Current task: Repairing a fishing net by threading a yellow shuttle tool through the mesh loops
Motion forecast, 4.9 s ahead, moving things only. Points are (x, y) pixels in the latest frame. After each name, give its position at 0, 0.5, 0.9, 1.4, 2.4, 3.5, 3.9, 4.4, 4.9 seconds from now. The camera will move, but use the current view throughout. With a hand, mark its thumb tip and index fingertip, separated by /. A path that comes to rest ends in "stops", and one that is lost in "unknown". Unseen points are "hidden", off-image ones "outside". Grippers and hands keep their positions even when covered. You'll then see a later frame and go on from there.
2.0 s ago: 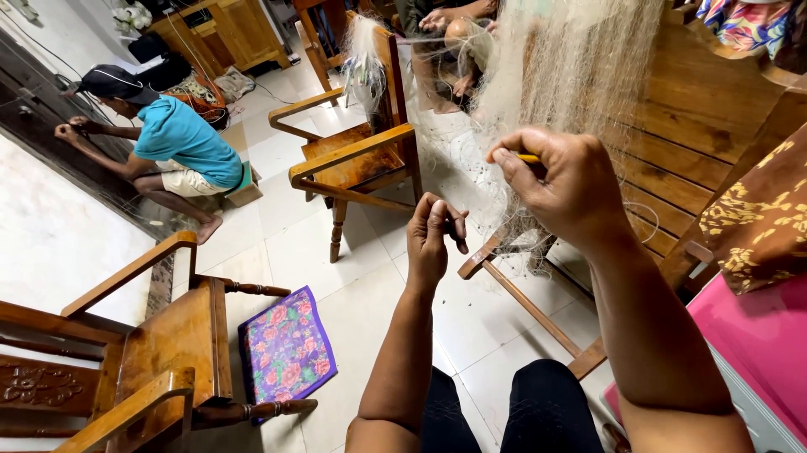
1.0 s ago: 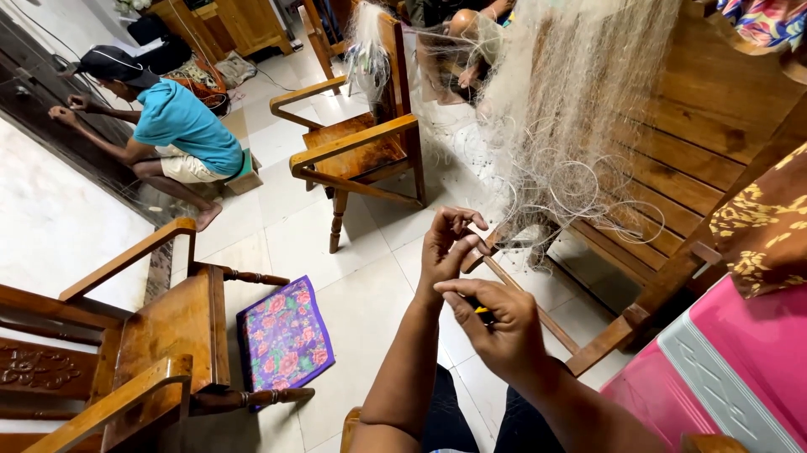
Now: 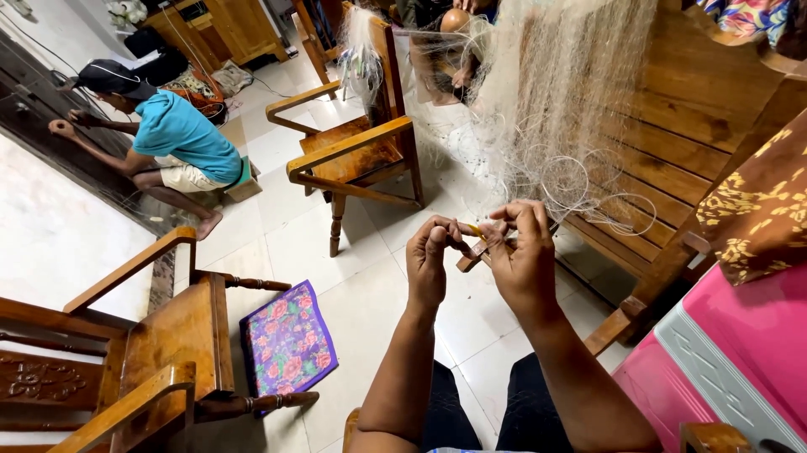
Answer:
yellow netting shuttle: (474, 230) (465, 228) (462, 226) (462, 232) (477, 215) (505, 117) (573, 62) (522, 156) (528, 218)
white nylon fishing net: (565, 107) (562, 105) (557, 104) (556, 104) (552, 104) (552, 113) (548, 113) (555, 92) (551, 98)
left hand: (438, 227)/(459, 239) (428, 219)/(469, 238) (414, 219)/(473, 242) (407, 219)/(473, 239) (460, 218)/(459, 224) (438, 223)/(445, 233) (444, 222)/(445, 231) (444, 201)/(462, 232) (449, 203)/(468, 240)
right hand: (483, 222)/(494, 219) (471, 222)/(482, 221) (469, 225)/(476, 223) (467, 233)/(473, 226) (485, 217)/(488, 215) (527, 92)/(543, 85) outside/(645, 5) (523, 144)/(527, 154) (479, 215)/(477, 213)

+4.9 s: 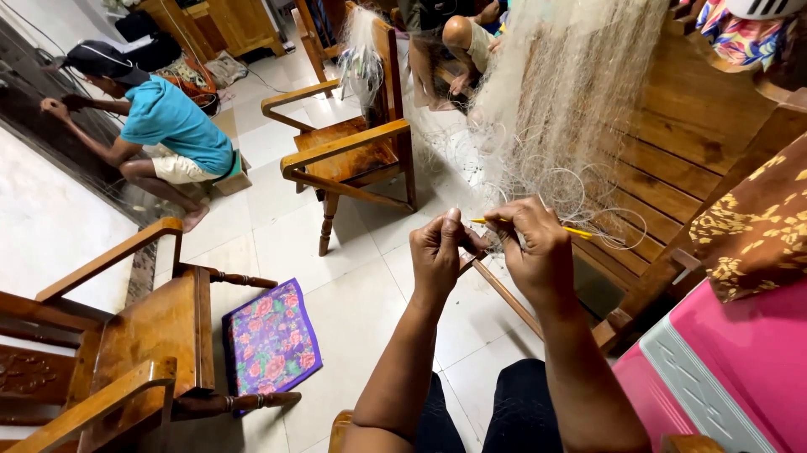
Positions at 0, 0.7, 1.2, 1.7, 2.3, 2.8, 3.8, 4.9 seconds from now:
yellow netting shuttle: (536, 226) (484, 224) (604, 286) (550, 300) (532, 325) (561, 247) (526, 233) (486, 242)
white nylon fishing net: (565, 111) (552, 104) (554, 107) (555, 112) (558, 105) (550, 109) (544, 111) (551, 110)
left hand: (458, 207)/(475, 246) (470, 216)/(492, 242) (467, 217)/(488, 240) (460, 220)/(474, 243) (499, 245)/(491, 243) (472, 223)/(484, 247) (460, 223)/(474, 255) (476, 227)/(488, 256)
right hand: (487, 221)/(485, 219) (478, 226)/(479, 216) (607, 285)/(621, 285) (534, 296)/(523, 277) (490, 310)/(487, 307) (534, 231)/(525, 229) (497, 225)/(497, 209) (465, 267)/(466, 271)

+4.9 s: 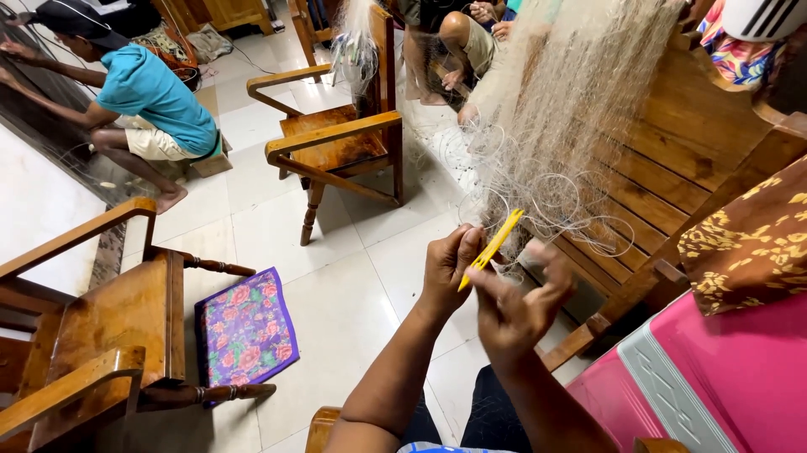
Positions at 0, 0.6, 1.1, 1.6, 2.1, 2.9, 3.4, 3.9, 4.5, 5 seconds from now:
yellow netting shuttle: (492, 248) (491, 246) (494, 220) (539, 278) (551, 302) (609, 262) (763, 262) (654, 220) (539, 254) (456, 352)
white nylon fishing net: (567, 113) (570, 116) (569, 116) (568, 120) (567, 121) (555, 118) (576, 124) (567, 123) (566, 125) (568, 130)
left hand: (480, 230)/(490, 261) (464, 233)/(474, 254) (473, 238)/(479, 257) (455, 230)/(466, 254) (454, 231)/(469, 238) (505, 238)/(511, 256) (604, 281)/(633, 276) (611, 289)/(643, 279) (593, 279)/(607, 277) (561, 257)/(570, 284)
right hand: (469, 273)/(469, 276) (489, 248)/(488, 233) (496, 226)/(495, 210) (548, 298)/(550, 290) (537, 308)/(536, 274) (560, 249)/(554, 250) (703, 246)/(681, 225) (682, 225)/(672, 229) (509, 264)/(503, 263) (431, 369)/(427, 372)

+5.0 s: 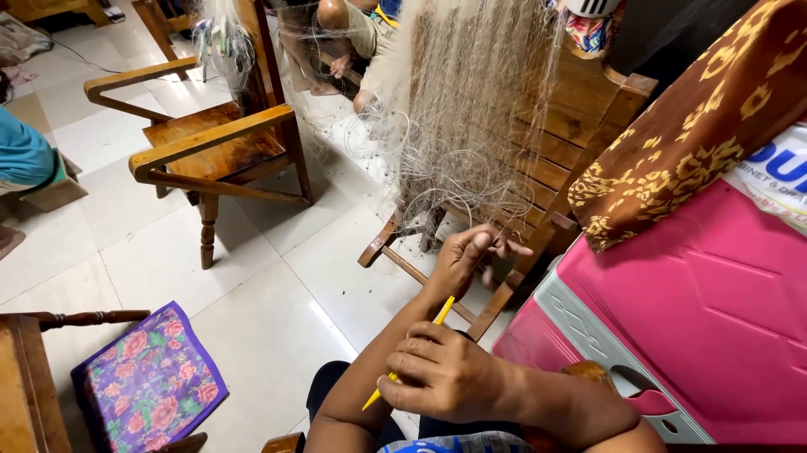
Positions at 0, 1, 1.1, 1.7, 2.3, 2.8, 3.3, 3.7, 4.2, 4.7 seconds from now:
yellow netting shuttle: (410, 352) (523, 224) (524, 225) (470, 226) (554, 311) (488, 335) (493, 322) (567, 310) (440, 307) (394, 297)
white nylon fishing net: (473, 107) (473, 83) (475, 84) (469, 89) (471, 90) (476, 88) (473, 91) stops
left hand: (488, 232)/(498, 256) (441, 227)/(451, 246) (440, 229)/(451, 250) (442, 229)/(454, 248) (449, 227)/(454, 233) (453, 227)/(454, 235) (451, 221)/(452, 235) (440, 219)/(443, 231) (432, 220)/(438, 240) (415, 227)/(427, 225)
right hand: (389, 378)/(385, 382) (490, 220)/(483, 215) (491, 219)/(484, 216) (471, 226)/(468, 219) (541, 338)/(581, 330) (492, 399)/(480, 400) (488, 396)/(485, 413) (597, 345)/(611, 358) (421, 310)/(413, 264) (373, 300)/(377, 243)

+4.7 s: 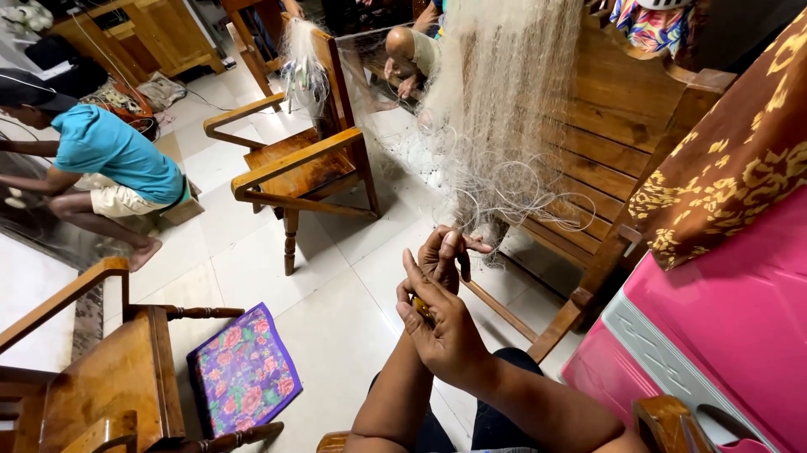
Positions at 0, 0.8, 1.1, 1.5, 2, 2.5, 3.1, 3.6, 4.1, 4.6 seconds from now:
yellow netting shuttle: (420, 305) (435, 323) (451, 339) (461, 338) (477, 328) (540, 195) (501, 209) (419, 337) (417, 364) (415, 359)
white nylon fishing net: (502, 107) (502, 108) (510, 103) (518, 96) (512, 95) (509, 98) (507, 99) (508, 96) (505, 100) (503, 100)
left hand: (451, 238)/(462, 236) (452, 234)/(456, 217) (467, 228)/(462, 230) (479, 225)/(479, 215) (463, 217)/(477, 218) (447, 205)/(475, 220) (451, 209)/(475, 226) (454, 206)/(477, 225) (469, 202)/(478, 214) (449, 216)/(469, 224)
right hand: (399, 306)/(405, 253) (409, 327)/(408, 270) (425, 343)/(421, 284) (433, 341)/(429, 281) (446, 334)/(439, 280) (506, 194)/(486, 156) (466, 219)/(459, 193) (407, 399)/(396, 394) (384, 428)/(379, 437) (396, 432)/(392, 435)

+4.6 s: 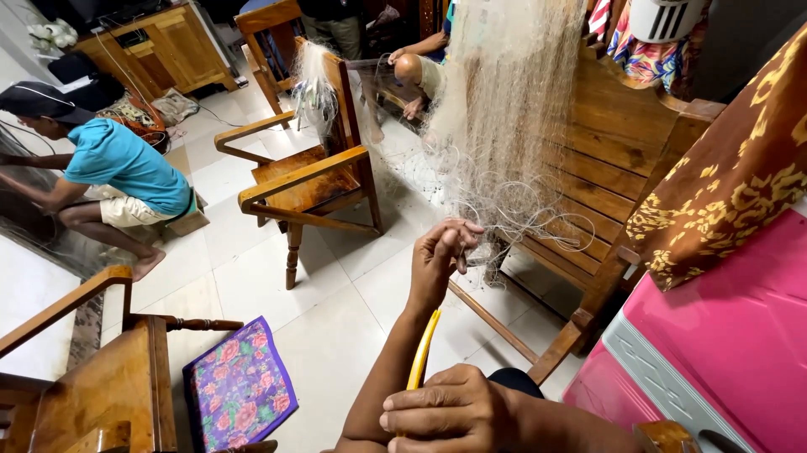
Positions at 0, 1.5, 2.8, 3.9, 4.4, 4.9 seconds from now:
yellow netting shuttle: (419, 367) (477, 235) (421, 311) (492, 262) (499, 249) (504, 239)
left hand: (454, 231)/(473, 239) (449, 241)/(455, 244) (450, 241)/(450, 235) (451, 212)/(450, 210) (443, 210)/(474, 207) (439, 218)/(473, 204)
right hand: (399, 440)/(395, 442) (460, 249)/(457, 249) (413, 370)/(397, 363) (479, 318)/(479, 313) (490, 242)/(484, 239) (488, 235)/(495, 202)

